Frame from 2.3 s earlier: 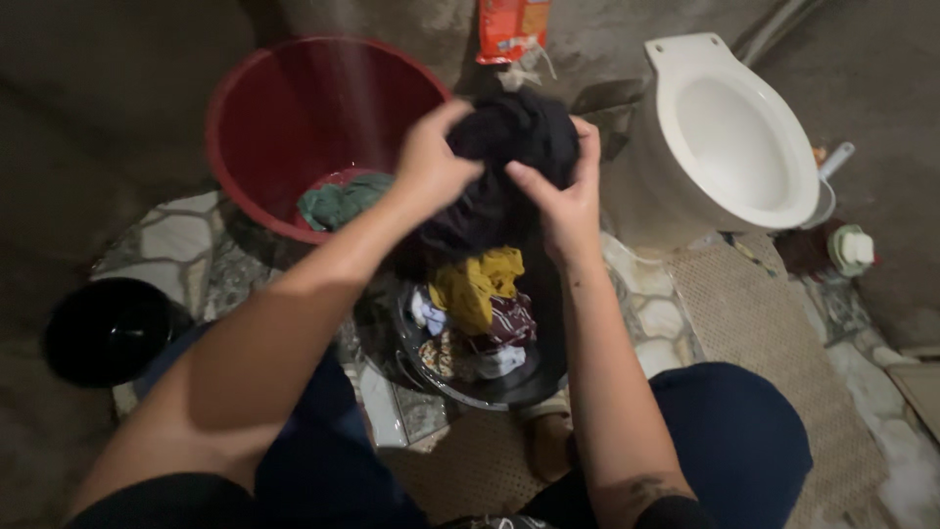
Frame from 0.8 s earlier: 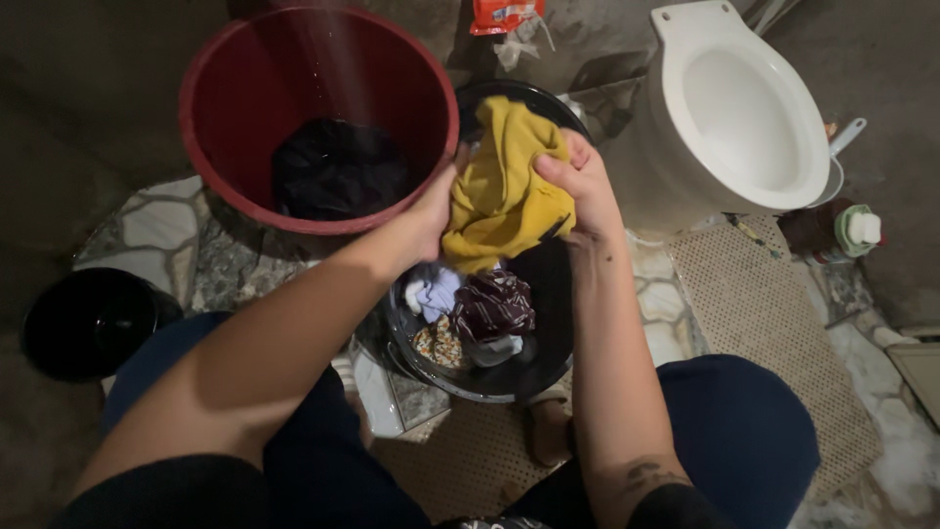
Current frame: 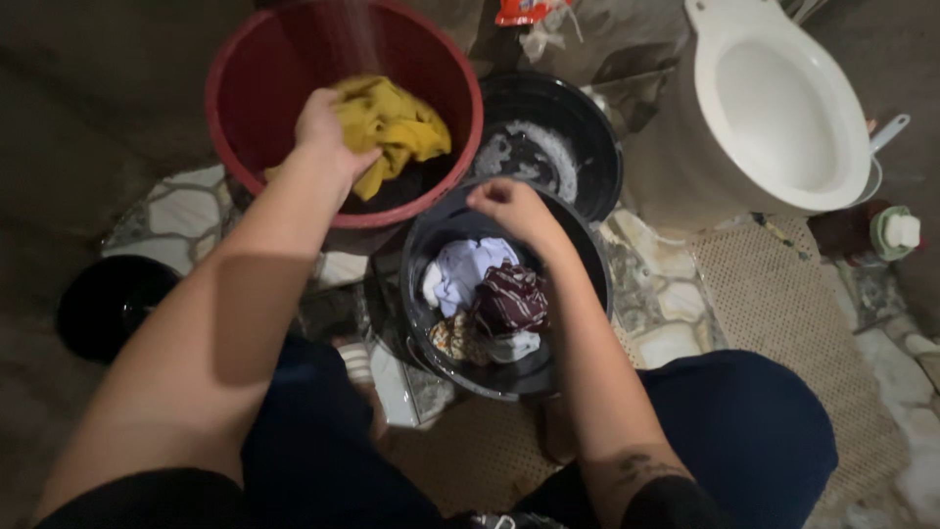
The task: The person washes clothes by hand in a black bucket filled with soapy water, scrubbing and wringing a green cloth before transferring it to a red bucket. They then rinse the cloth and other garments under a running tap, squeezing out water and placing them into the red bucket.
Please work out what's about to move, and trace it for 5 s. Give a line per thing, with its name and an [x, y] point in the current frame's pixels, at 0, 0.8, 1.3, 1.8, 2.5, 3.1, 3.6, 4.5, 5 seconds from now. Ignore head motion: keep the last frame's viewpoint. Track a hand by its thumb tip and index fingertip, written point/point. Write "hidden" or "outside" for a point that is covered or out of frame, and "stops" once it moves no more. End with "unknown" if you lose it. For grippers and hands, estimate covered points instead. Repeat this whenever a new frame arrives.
mustard yellow garment: [385, 129] [339, 143] stops
maroon garment with white stripes: [513, 298] [516, 275] [485, 112] [387, 180] [387, 180] [387, 180] hidden hidden hidden
lavender garment: [477, 264] [477, 264] [477, 264] [472, 266] [511, 211] [397, 90] [359, 166] stops
lavender garment: [451, 287] [451, 287] [451, 287] [451, 287] [451, 287] [458, 270] [464, 268] [431, 89] [388, 173]
pale gray garment: [510, 345] [510, 345] [510, 345] [510, 345] [510, 345] [510, 345] [510, 345] [510, 345] [501, 325]
left hand: [334, 90]/[354, 96] [495, 199]/[488, 223] [425, 63]/[452, 84] [388, 103]/[382, 119] [478, 153]/[509, 193] [374, 37]/[398, 55] [458, 147]/[462, 156] [403, 74]/[434, 74] [459, 151]/[460, 164]
right hand: [476, 206]/[478, 202] [517, 269]/[530, 259] [553, 141]/[535, 129] [450, 297]/[467, 250] [519, 204]/[516, 167] [455, 266]/[483, 237] [461, 277]/[480, 261] [471, 167]/[480, 129] [482, 330]/[501, 283]

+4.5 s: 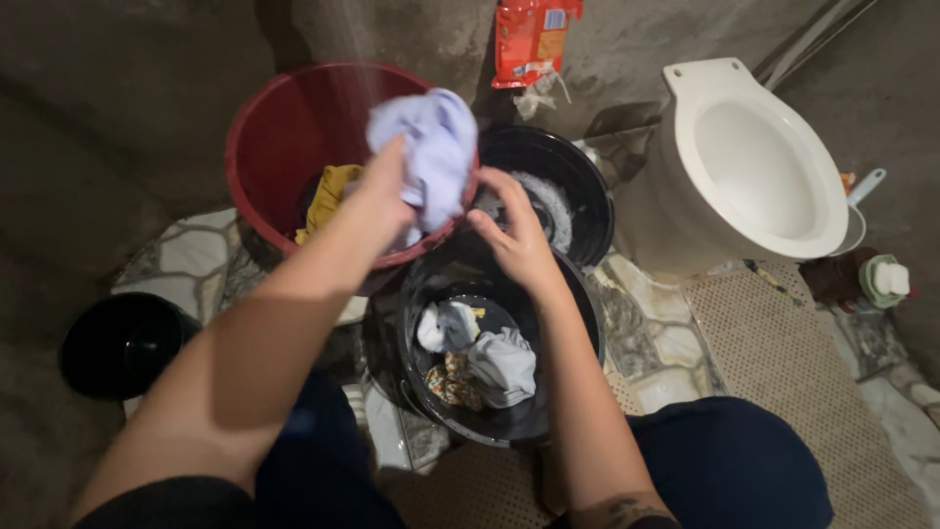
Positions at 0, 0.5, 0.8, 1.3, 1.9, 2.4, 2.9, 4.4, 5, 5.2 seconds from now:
lavender garment: [429, 151] [380, 178] stops
pale gray garment: [502, 366] [500, 363] [498, 366] [503, 264] [393, 158] [379, 221] stops
light blue and white cloth: [446, 326] [446, 326] [446, 326] [446, 326] [446, 326] [451, 312] [487, 288] [325, 183] stops
floral print cloth: [452, 382] [452, 382] [452, 382] [452, 382] [452, 382] [452, 382] [452, 382] [472, 367] [485, 333] [496, 282]
left hand: [406, 131]/[434, 130] [457, 198]/[458, 209] [506, 259]/[500, 265] [492, 198]/[527, 230] [387, 120]/[388, 124] [483, 267]/[485, 270] [486, 236]/[473, 253] [487, 311]/[475, 316] [474, 255]/[471, 280] [471, 231]/[502, 267]
right hand: [467, 214]/[475, 180] [481, 369]/[500, 322] [492, 377]/[494, 345] [511, 253]/[522, 201] [472, 285]/[483, 267] [443, 335]/[464, 306] [503, 283]/[504, 274] [457, 379]/[477, 351] [475, 287]/[485, 297] [508, 225]/[515, 236]

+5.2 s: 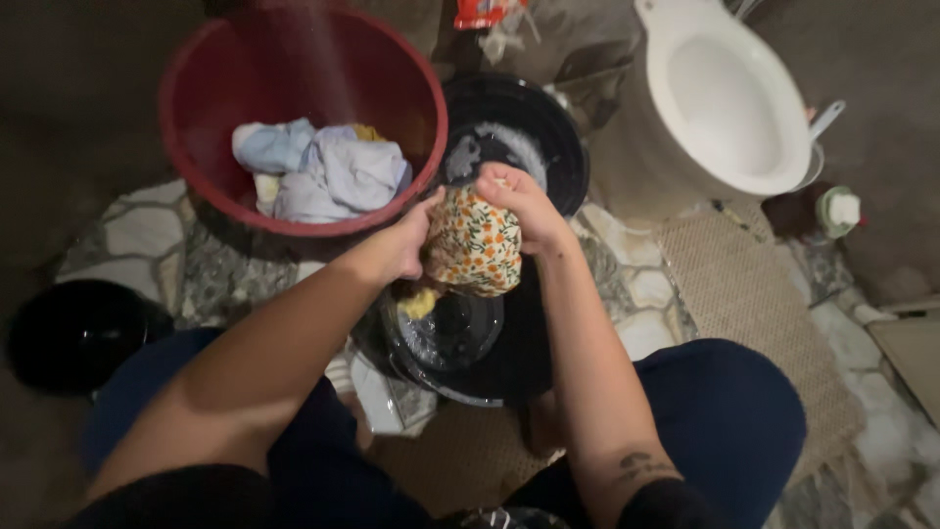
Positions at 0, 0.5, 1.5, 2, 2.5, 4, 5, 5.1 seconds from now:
floral print cloth: [473, 242] [447, 150] [358, 170] stops
small light yellow garment: [419, 303] [419, 303] [426, 294] [455, 169] [340, 129] [341, 167] stops
black bucket with handle: [482, 301] [482, 301] [482, 301] [482, 301] [482, 301] [615, 268] [600, 237] [605, 235]
left hand: [442, 189]/[478, 225] [396, 99]/[423, 93] [434, 182]/[439, 189] [427, 132]/[438, 155] [316, 106]/[344, 110] [437, 199]/[436, 182] [636, 261]/[657, 223] [644, 260]/[664, 224]
right hand: [482, 180]/[490, 191] [500, 135]/[456, 126] [409, 303]/[415, 293] [465, 122]/[454, 130] [386, 216]/[409, 181] [528, 270]/[557, 233] [676, 305]/[651, 291] [676, 308]/[649, 292]

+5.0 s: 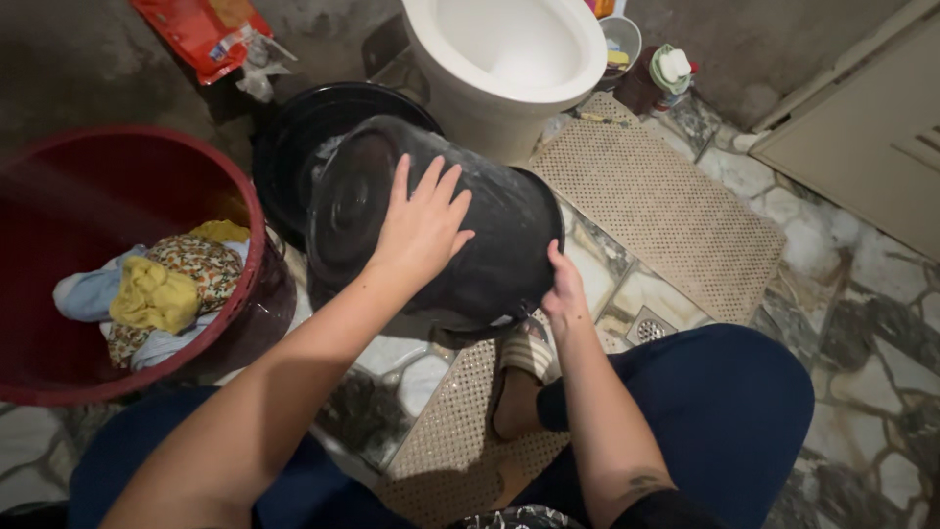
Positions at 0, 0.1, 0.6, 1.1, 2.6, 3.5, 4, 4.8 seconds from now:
small light yellow garment: [154, 295] [154, 295] [154, 295] [154, 295] [49, 231] [56, 213] [3, 191] [64, 210]
black bucket with handle: [438, 225] [440, 220] [529, 212] [520, 201] [477, 180] stops
left hand: [468, 238]/[465, 192] [472, 235]/[469, 191] [449, 214]/[433, 196] [432, 226]/[419, 213] outside outside/[18, 144] outside [11, 144]/[44, 146]
right hand: [555, 240]/[531, 236] [556, 242]/[530, 238] [527, 223]/[542, 223] [461, 268]/[470, 238] outside outside outside outside

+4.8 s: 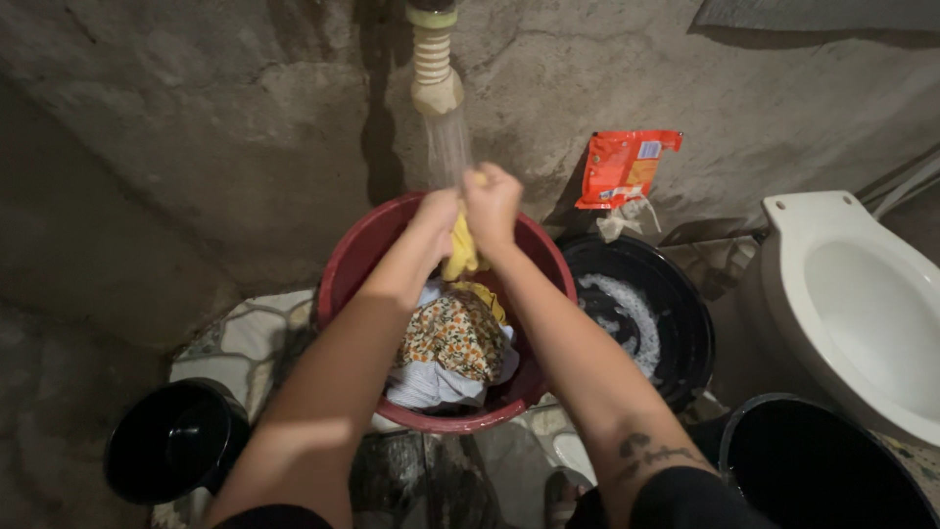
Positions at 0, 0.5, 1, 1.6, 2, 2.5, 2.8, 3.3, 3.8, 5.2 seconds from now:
small light yellow garment: [461, 240] [463, 224] [452, 221] [455, 240] [447, 196] [454, 252] [457, 248] [450, 188] [457, 257] [460, 255]
left hand: [466, 182]/[478, 193] [480, 174]/[485, 165] [437, 168]/[454, 185] [458, 200]/[468, 195] [416, 127]/[423, 141] [451, 180]/[464, 189] [478, 227]/[480, 241] [416, 141]/[424, 133] [460, 185]/[471, 191] [452, 178]/[466, 188]
right hand: [462, 170]/[464, 184] [496, 164]/[472, 180] [466, 154]/[464, 168] [473, 181]/[477, 178] [469, 186]/[457, 196] [460, 170]/[451, 179] [471, 147]/[470, 170] [488, 165]/[474, 178] [450, 178]/[448, 185] [453, 170]/[450, 180]

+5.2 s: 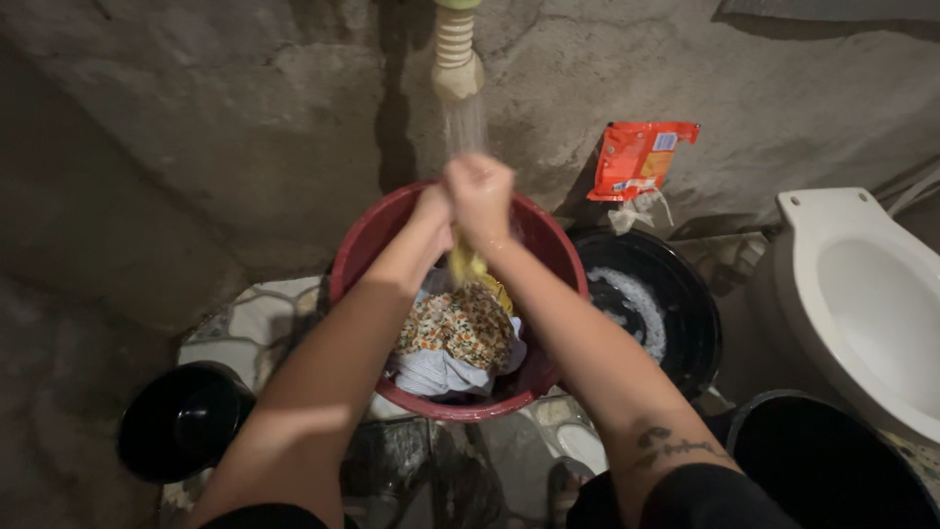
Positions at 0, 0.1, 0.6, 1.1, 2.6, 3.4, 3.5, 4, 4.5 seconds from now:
small light yellow garment: [466, 250] [467, 248] [452, 204] [489, 178] [459, 185] [451, 230] [448, 225] [469, 193] [461, 185]
left hand: [459, 172]/[473, 183] [466, 169]/[480, 183] [481, 181]/[464, 132] [464, 161]/[468, 163] [400, 112]/[412, 111] [466, 172]/[458, 179] [477, 167]/[469, 177] [428, 184]/[450, 200] [444, 182]/[469, 184]
right hand: [462, 164]/[459, 174] [459, 167]/[453, 172] [487, 152]/[457, 168] [498, 136]/[494, 112] [500, 166]/[484, 163] [487, 152]/[462, 148] [468, 172]/[455, 152] [470, 154]/[472, 142] [452, 152]/[453, 165]

